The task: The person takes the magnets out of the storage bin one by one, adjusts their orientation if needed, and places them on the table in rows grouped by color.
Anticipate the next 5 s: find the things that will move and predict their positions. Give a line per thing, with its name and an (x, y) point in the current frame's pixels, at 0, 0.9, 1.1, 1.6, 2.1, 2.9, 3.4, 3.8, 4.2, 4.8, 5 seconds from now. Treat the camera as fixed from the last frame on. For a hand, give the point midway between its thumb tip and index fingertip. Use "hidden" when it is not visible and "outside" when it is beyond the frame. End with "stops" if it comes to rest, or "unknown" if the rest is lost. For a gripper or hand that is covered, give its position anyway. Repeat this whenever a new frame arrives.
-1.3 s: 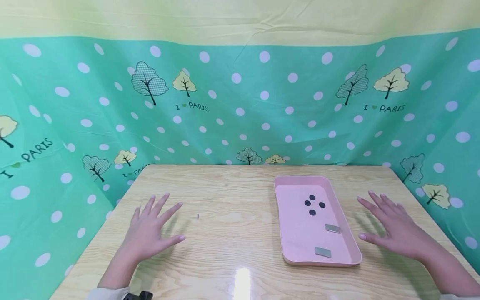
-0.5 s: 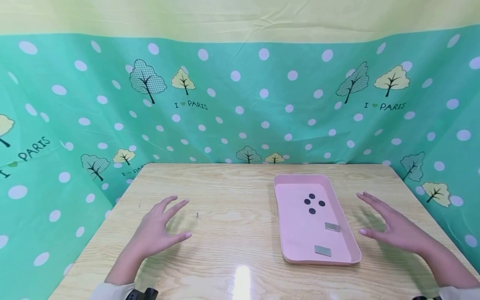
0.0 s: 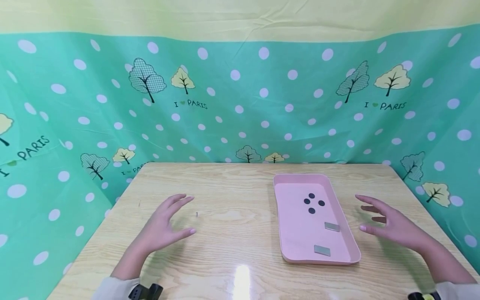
left hand: (190, 215) (205, 211) (208, 210) (213, 210) (221, 210) (231, 209) (236, 208) (242, 207) (251, 205) (264, 207) (269, 209)
right hand: (357, 211) (349, 211) (348, 210) (347, 210) (344, 211) (341, 213) stops

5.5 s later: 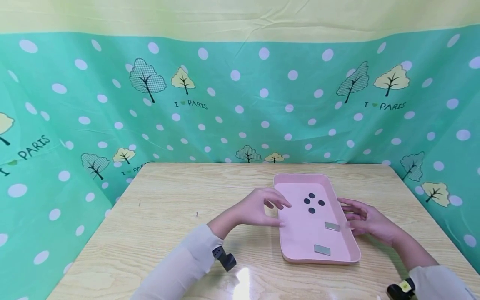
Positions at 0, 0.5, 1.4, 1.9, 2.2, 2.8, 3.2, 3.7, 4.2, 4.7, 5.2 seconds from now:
silver rectangular magnet: (322, 250) (322, 250) (322, 250) (322, 250) (322, 250) (322, 249) (319, 248) (324, 246) (324, 240) (320, 238) (307, 227)
left hand: (285, 218) (300, 225) (319, 243) (324, 249) (324, 251) (320, 253) (315, 252) (322, 251) (322, 244) (319, 242) (307, 229)

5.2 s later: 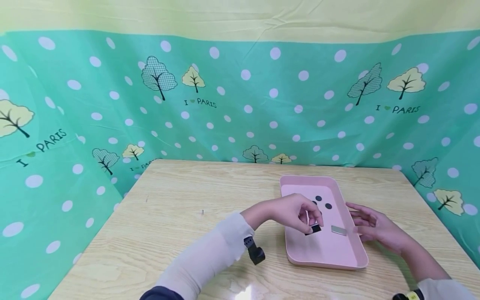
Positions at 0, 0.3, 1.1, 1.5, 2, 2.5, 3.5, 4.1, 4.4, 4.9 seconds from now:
silver rectangular magnet: (314, 229) (305, 222) (280, 208) (272, 201) (269, 201) (269, 200) stops
left hand: (314, 231) (306, 224) (280, 209) (271, 201) (269, 201) (267, 201) (268, 198) (268, 193) (271, 190) (284, 189)

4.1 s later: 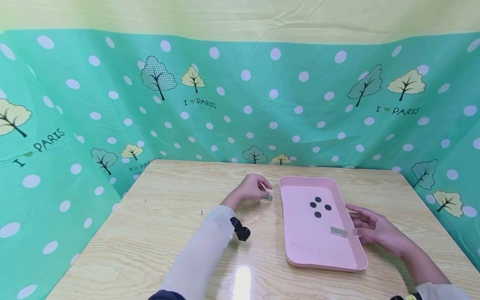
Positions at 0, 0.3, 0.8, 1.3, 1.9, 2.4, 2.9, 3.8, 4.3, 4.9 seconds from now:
silver rectangular magnet: (338, 232) (338, 232) (338, 232) (338, 232) (338, 232) (338, 232) (338, 232) (338, 233) (338, 237) (338, 241)
left hand: (268, 194) (271, 191) (284, 190) (304, 194) (321, 208) (331, 219) (336, 230) (336, 236) (335, 237) (332, 240)

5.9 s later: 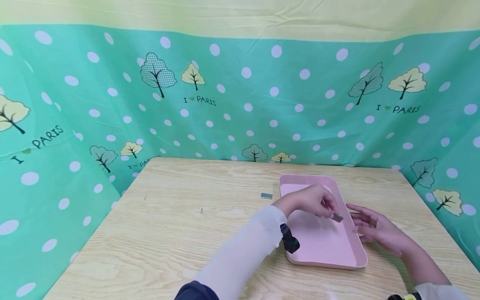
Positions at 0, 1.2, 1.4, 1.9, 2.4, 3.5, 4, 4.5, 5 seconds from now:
silver rectangular magnet: (337, 217) (305, 200) (297, 201) (279, 197) (262, 195) (241, 195) (239, 195) stops
left hand: (332, 217) (300, 201) (292, 201) (273, 198) (256, 196) (236, 196) stops

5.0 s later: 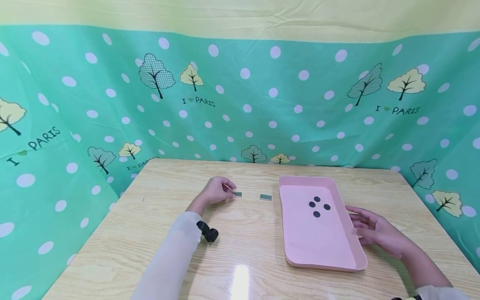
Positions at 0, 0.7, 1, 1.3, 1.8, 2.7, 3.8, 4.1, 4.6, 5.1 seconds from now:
left hand: (232, 195) (249, 192) (259, 194) (272, 195) (292, 196) (309, 196) (311, 206) (312, 207) (313, 208) (317, 201)

